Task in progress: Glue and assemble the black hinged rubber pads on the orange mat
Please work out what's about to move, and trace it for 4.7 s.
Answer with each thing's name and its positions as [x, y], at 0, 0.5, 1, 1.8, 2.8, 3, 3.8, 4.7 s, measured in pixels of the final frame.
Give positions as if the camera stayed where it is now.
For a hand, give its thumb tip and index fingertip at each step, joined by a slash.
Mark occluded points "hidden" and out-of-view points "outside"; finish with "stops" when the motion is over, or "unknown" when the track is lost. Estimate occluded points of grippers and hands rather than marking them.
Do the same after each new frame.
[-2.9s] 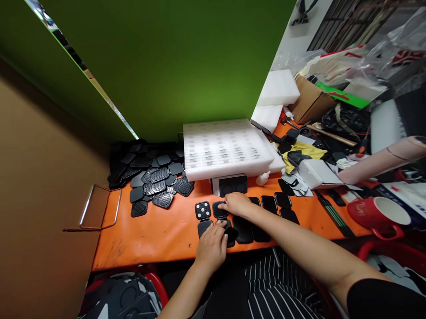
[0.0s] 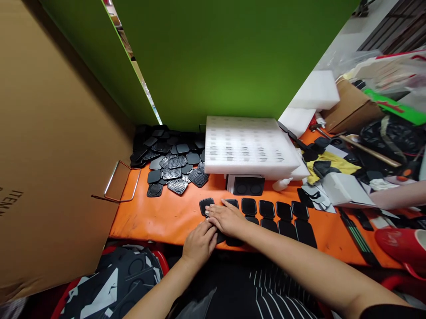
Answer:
black hinged rubber pad: [208, 213] [208, 213] [208, 213] [208, 213] [208, 213] [208, 213] [211, 223] [198, 221]
black hinged rubber pad: [232, 222] [232, 222] [232, 222] [232, 222] [232, 222] [232, 222] [243, 237] [234, 230]
left hand: [214, 233]/[218, 225] [212, 232]/[217, 224] [189, 224]/[192, 208] [190, 226]/[190, 206] [191, 226]/[194, 207] [206, 253]/[212, 225] [213, 247]/[218, 233] [194, 215]/[189, 201]
right hand: [210, 220]/[204, 216] [228, 227]/[222, 214] [311, 213]/[308, 213] [312, 213]/[312, 217] [318, 215]/[316, 213] [297, 225]/[295, 218] [246, 239]/[237, 231] [232, 269]/[222, 237]

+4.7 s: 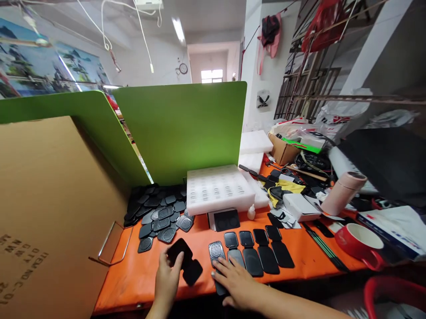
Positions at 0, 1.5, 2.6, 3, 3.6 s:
black hinged rubber pad: [184, 261] [199, 263] stops
black hinged rubber pad: [218, 264] [217, 256] stops
black hinged rubber pad: [234, 252] [242, 258] [233, 256] stops
black hinged rubber pad: [250, 253] [250, 253] [252, 245] [248, 251] [244, 252]
left hand: [180, 254]/[176, 243] [228, 274]/[226, 253] [238, 284]/[239, 256] [243, 285]/[244, 256] [260, 281]/[255, 256]
right hand: [221, 310]/[209, 275] [246, 268]/[236, 262] [246, 239]/[241, 235] [251, 248]/[247, 232] [265, 238]/[263, 235]

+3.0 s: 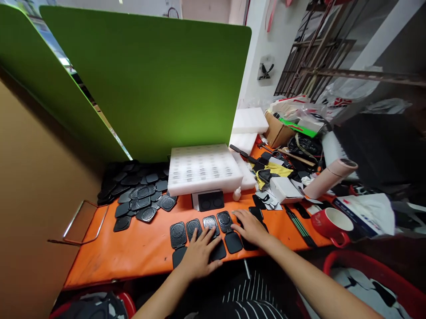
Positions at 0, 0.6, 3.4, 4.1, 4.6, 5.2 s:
black hinged rubber pad: [248, 239] [254, 227] [240, 229] stops
small white glue bottle: [237, 194] [237, 194] [237, 194] [212, 207] [199, 209] [198, 209]
left hand: [221, 263]/[225, 236] [238, 259]/[236, 236] unknown
right hand: [233, 229]/[231, 214] [248, 220]/[246, 218] [253, 206]/[253, 206] [209, 205]/[211, 206] [192, 206]/[195, 211] [190, 207]/[193, 212]

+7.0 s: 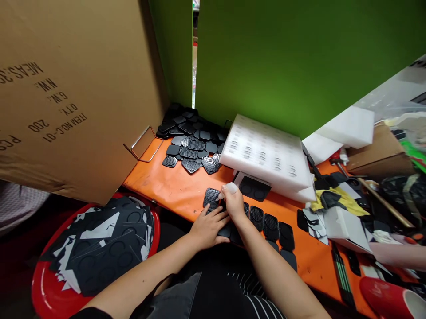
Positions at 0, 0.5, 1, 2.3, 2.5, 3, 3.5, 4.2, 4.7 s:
small white glue bottle: [229, 190] [226, 183] [225, 181] [258, 195] [264, 200] [265, 206] [274, 202] [284, 215] [288, 210]
left hand: [230, 243]/[232, 216] [230, 243]/[231, 216] [230, 242]/[232, 216] [246, 247]/[252, 232] [244, 246]/[252, 232] [245, 246]/[252, 233] [249, 247]/[253, 233] [253, 248]/[255, 233] [270, 264]/[275, 245]
right hand: [223, 185]/[223, 191] [221, 178]/[220, 183] [220, 176]/[220, 180] [253, 190]/[250, 194] [262, 193]/[257, 198] [260, 200]/[257, 206] [268, 196]/[264, 201] [282, 207]/[276, 212] [283, 204]/[279, 210]

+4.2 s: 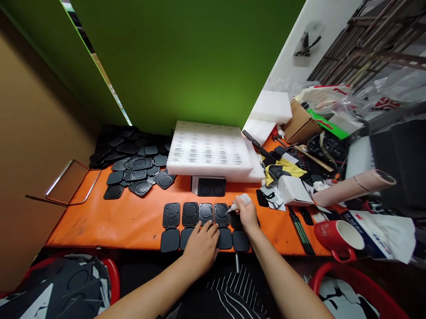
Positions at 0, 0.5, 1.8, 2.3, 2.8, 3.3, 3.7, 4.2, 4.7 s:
small white glue bottle: [241, 202] [244, 196] [260, 199] [272, 210] [257, 197] [251, 187] stops
thin metal ring: hidden hidden hidden hidden hidden hidden hidden [222, 156] [190, 209]
left hand: [221, 247]/[222, 231] [241, 255]/[242, 233] [255, 264]/[258, 237] [255, 265]/[258, 237] [262, 265]/[265, 243] [224, 179]/[225, 178] [230, 163]/[227, 160] [216, 158]/[217, 158] [193, 210]/[192, 203]
right hand: [237, 195]/[236, 202] [238, 192]/[238, 199] [256, 195]/[256, 200] [266, 204]/[265, 209] [258, 192]/[257, 193] [261, 185]/[260, 187] [247, 161]/[243, 161] [240, 157]/[239, 158] [231, 197]/[228, 196]

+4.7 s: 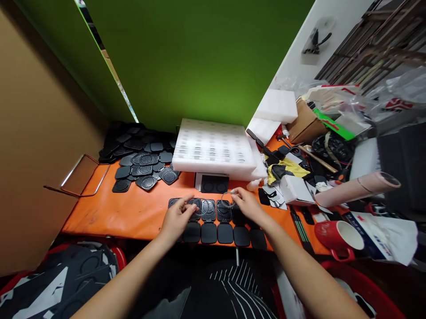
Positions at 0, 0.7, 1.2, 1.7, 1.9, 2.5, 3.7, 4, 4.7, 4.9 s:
thin metal ring: [227, 198] [223, 207] stops
thin metal ring: [194, 204] [207, 222] [239, 212] stops
left hand: [197, 205]/[196, 198] [203, 218]/[205, 217] [237, 237]/[239, 227] [245, 243]/[240, 227] [245, 243]/[240, 226] [237, 239]/[237, 226] [258, 247]/[254, 224] [259, 245]/[256, 222] [210, 245]/[214, 229] [210, 238]/[211, 220]
right hand: [234, 195]/[231, 193] [225, 200]/[222, 200] [244, 210]/[240, 209] [242, 206]/[239, 207] [243, 204]/[240, 203] [242, 156]/[241, 154] [256, 207]/[251, 206] [263, 203]/[256, 201] unknown

